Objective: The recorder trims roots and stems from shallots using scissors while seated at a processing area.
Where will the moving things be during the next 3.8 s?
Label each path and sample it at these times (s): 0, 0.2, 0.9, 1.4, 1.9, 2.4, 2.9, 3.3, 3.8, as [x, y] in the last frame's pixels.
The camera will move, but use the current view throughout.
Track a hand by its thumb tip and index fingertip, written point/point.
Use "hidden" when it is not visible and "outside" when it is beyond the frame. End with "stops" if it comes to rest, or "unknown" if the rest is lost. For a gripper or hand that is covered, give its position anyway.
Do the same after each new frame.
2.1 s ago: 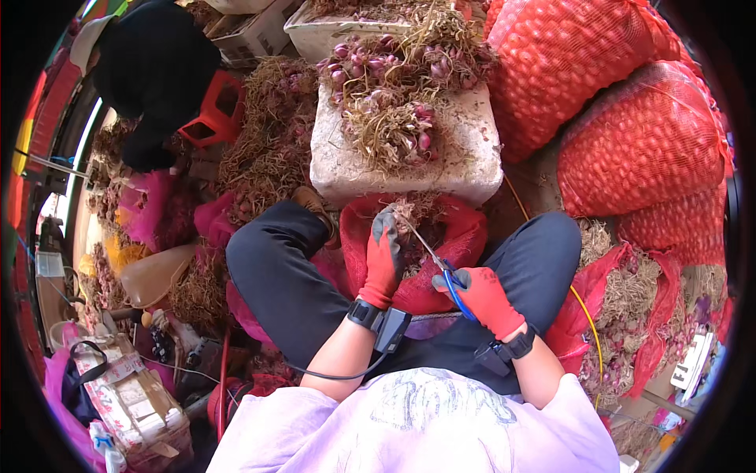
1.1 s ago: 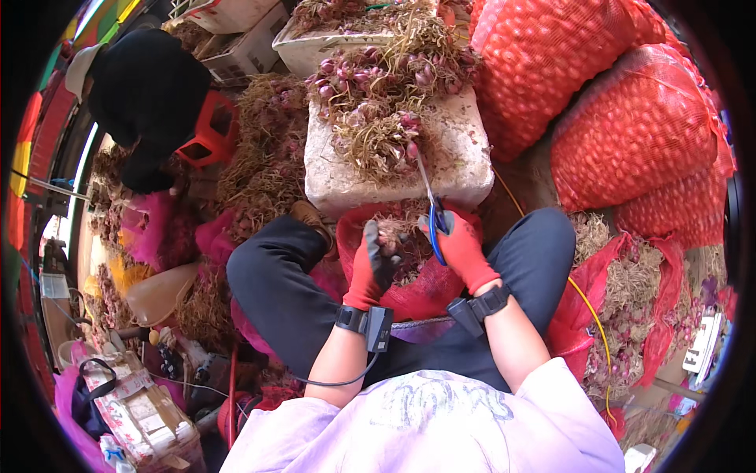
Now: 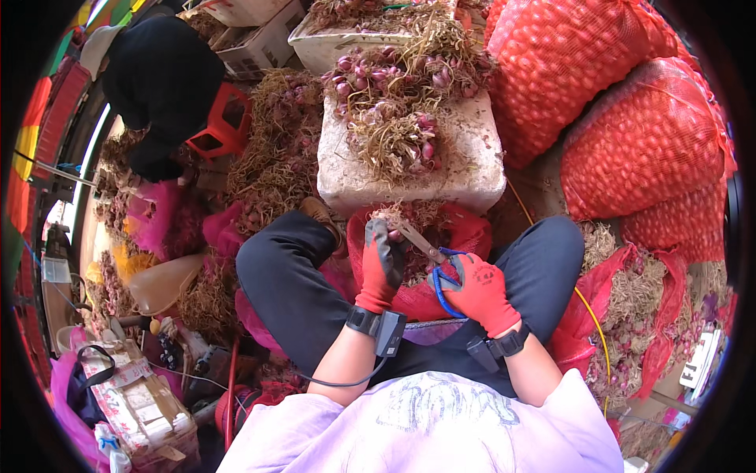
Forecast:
blue-handled scissors: [436, 258] [440, 260] [433, 210] [429, 234] [447, 206] [453, 205] [454, 205] [435, 219] [459, 213]
small shallot cluster: [390, 225] [392, 227] [417, 250] [416, 230] [419, 225] [427, 239] [413, 233] [418, 239] [424, 246]
left hand: [377, 219]/[384, 228] [376, 220]/[383, 230] [402, 224]/[426, 239] [428, 246]/[421, 228] [423, 232]/[422, 220] [436, 259]/[422, 230] [399, 219]/[414, 218] [409, 229]/[425, 235] [426, 235]/[421, 219]
right hand: [438, 281]/[457, 257] [440, 280]/[456, 268] [424, 238]/[428, 224] [422, 245]/[422, 236] [438, 231]/[436, 223] [441, 233]/[442, 220] [443, 227]/[445, 219] [426, 246]/[427, 236] [447, 237]/[442, 227]

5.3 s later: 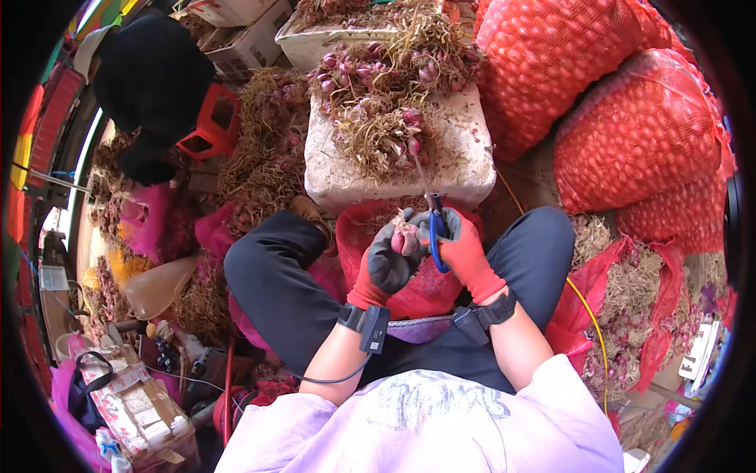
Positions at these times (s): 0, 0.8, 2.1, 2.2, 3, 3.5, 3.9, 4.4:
blue-handled scissors: [432, 206] [422, 225] [461, 212] [466, 210] [478, 150] [469, 149] [455, 147] [406, 170]
small shallot cluster: [405, 238] [415, 240] [222, 237] [202, 251] hidden hidden hidden hidden
bunch of shallots with dry stems: [378, 134] [378, 134] [378, 134] [378, 134] [378, 134] [400, 118] [411, 94] [413, 124]
left hand: [387, 222]/[411, 212] [424, 249]/[421, 232] [231, 252]/[241, 241] [203, 265]/[212, 251] [346, 163]/[351, 149] [411, 140]/[401, 118] [375, 67]/[381, 60] [395, 162]/[386, 139]
right hand: [422, 234]/[425, 222] [417, 245]/[420, 227] [444, 222]/[444, 213] [451, 219]/[452, 211] [467, 164]/[462, 162] [454, 163]/[456, 167] [443, 161]/[447, 165] [407, 178]/[416, 175]

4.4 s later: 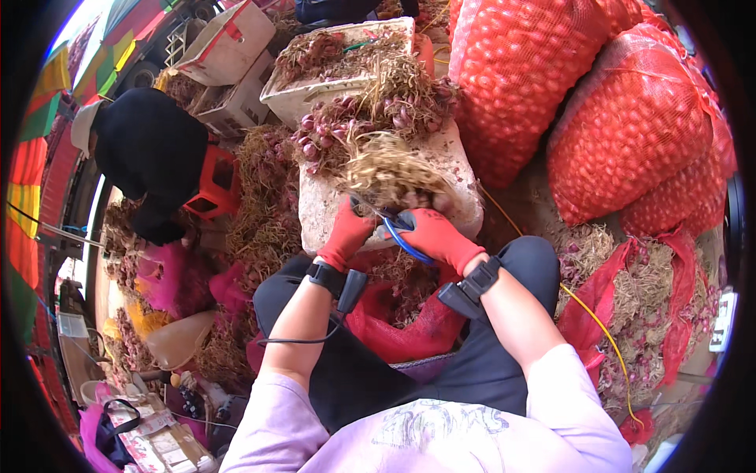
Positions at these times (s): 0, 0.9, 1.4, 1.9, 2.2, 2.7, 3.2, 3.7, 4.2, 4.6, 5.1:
blue-handled scissors: [387, 223] [428, 239] [418, 188] [383, 219] [386, 222] [365, 216] [408, 226] [409, 265] [415, 259] [425, 249] [425, 251]
bunch of shallots with dry stems: [390, 175] [397, 186] [376, 186] [364, 192] stops
small shallot cluster: hidden hidden hidden [329, 202] [324, 200] [323, 208] [357, 258] [386, 266] [404, 262] [407, 266] [405, 255]
left hand: [380, 214]/[368, 192] [386, 245]/[385, 238] [362, 201]/[352, 179] [324, 204]/[333, 195] [309, 198]/[325, 194] [305, 203]/[318, 199] [333, 260]/[350, 248] [386, 273]/[384, 255] [394, 271]/[391, 263] [387, 261]/[397, 257] [392, 264]/[386, 250]
right hand: [388, 232]/[399, 226] [421, 247]/[432, 256] [412, 189]/[418, 206] [381, 222]/[390, 248] [387, 219]/[393, 251] [362, 226]/[365, 233] [397, 260]/[398, 245] [409, 293]/[409, 284] [404, 279]/[405, 260] [411, 277]/[414, 263] [416, 269]/[418, 251]

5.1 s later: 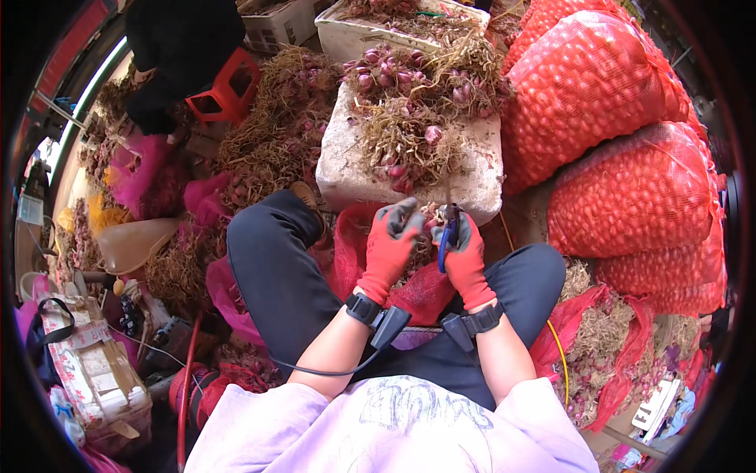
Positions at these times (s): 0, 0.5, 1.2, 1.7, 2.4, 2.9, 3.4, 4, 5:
blue-handled scissors: [450, 220] [451, 227] [431, 225] [447, 225] [466, 217] [482, 210] [494, 208] [452, 213] [437, 259]
small shallot cluster: [430, 216] [429, 220] [424, 230] [428, 227] [438, 224] [445, 217] [454, 213] [419, 233] [392, 212]
left hand: [416, 221]/[412, 205] [412, 229]/[414, 224] [418, 236]/[411, 221] [414, 223]/[413, 226] [421, 244]/[423, 223] [421, 238]/[414, 224] [419, 266]/[415, 254] [419, 239]/[416, 235] [373, 203]/[381, 212]
right hand: [436, 234]/[443, 217] [438, 235]/[447, 215] [432, 242]/[444, 217] [437, 239]/[444, 218] [443, 236]/[450, 215] [457, 230]/[462, 210] [469, 222]/[470, 208] [442, 231]/[441, 220] [427, 281]/[444, 274]

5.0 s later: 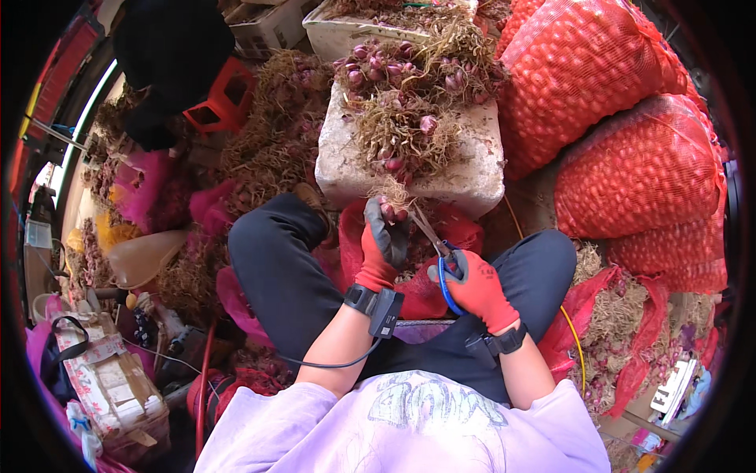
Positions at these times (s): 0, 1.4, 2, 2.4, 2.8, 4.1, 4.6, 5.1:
blue-handled scissors: [441, 250] [446, 255] [449, 249] [450, 245] [450, 244] [462, 210] [452, 210] [445, 217]
small shallot cluster: [392, 206] [390, 235] [391, 227] [400, 222] [399, 223] [444, 237] [431, 220] [428, 233]
left hand: [372, 199]/[381, 207] [379, 201]/[392, 229] [381, 200]/[403, 214] [379, 200]/[397, 210] [382, 199]/[401, 214] [437, 251]/[447, 225] [416, 215]/[418, 218] [415, 238]/[412, 240]
right hand: [432, 273]/[450, 264] [449, 274]/[465, 253] [448, 272]/[467, 250] [446, 268]/[463, 249] [446, 266]/[457, 256] [456, 223]/[446, 225] [438, 237]/[435, 227] [435, 246]/[440, 232]

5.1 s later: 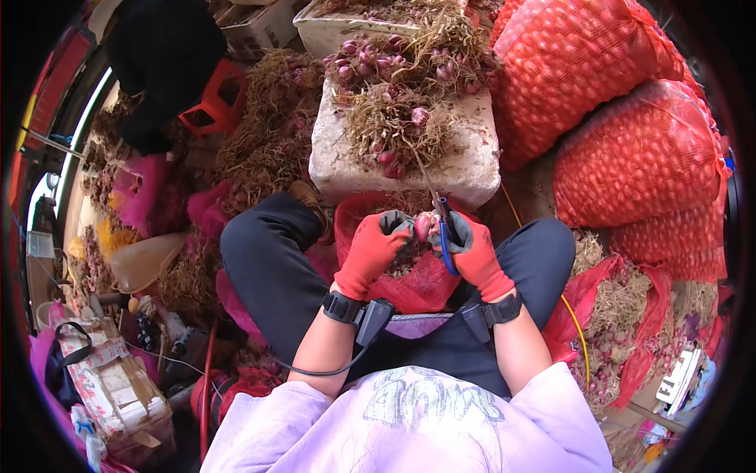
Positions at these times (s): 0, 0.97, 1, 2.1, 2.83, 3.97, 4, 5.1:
blue-handled scissors: [441, 209] [455, 202] [457, 202] [427, 228] [458, 207] [458, 207] [452, 203] [497, 193]
small shallot cluster: [424, 226] [432, 217] [436, 217] [420, 235] [439, 227] [439, 220] [433, 217] [428, 221]
left hand: [411, 231]/[408, 233] [429, 229]/[428, 210] [428, 227]/[428, 210] [414, 242]/[419, 239] [419, 225]/[426, 218] [428, 231]/[428, 213] [425, 233]/[425, 212] [433, 233]/[424, 218]
right hand: [431, 239]/[436, 224] [442, 230]/[438, 218] [442, 233]/[438, 219] [432, 244]/[433, 227] [454, 231]/[442, 222] [461, 211]/[448, 212] [461, 213]/[447, 215] [475, 214]/[472, 194]

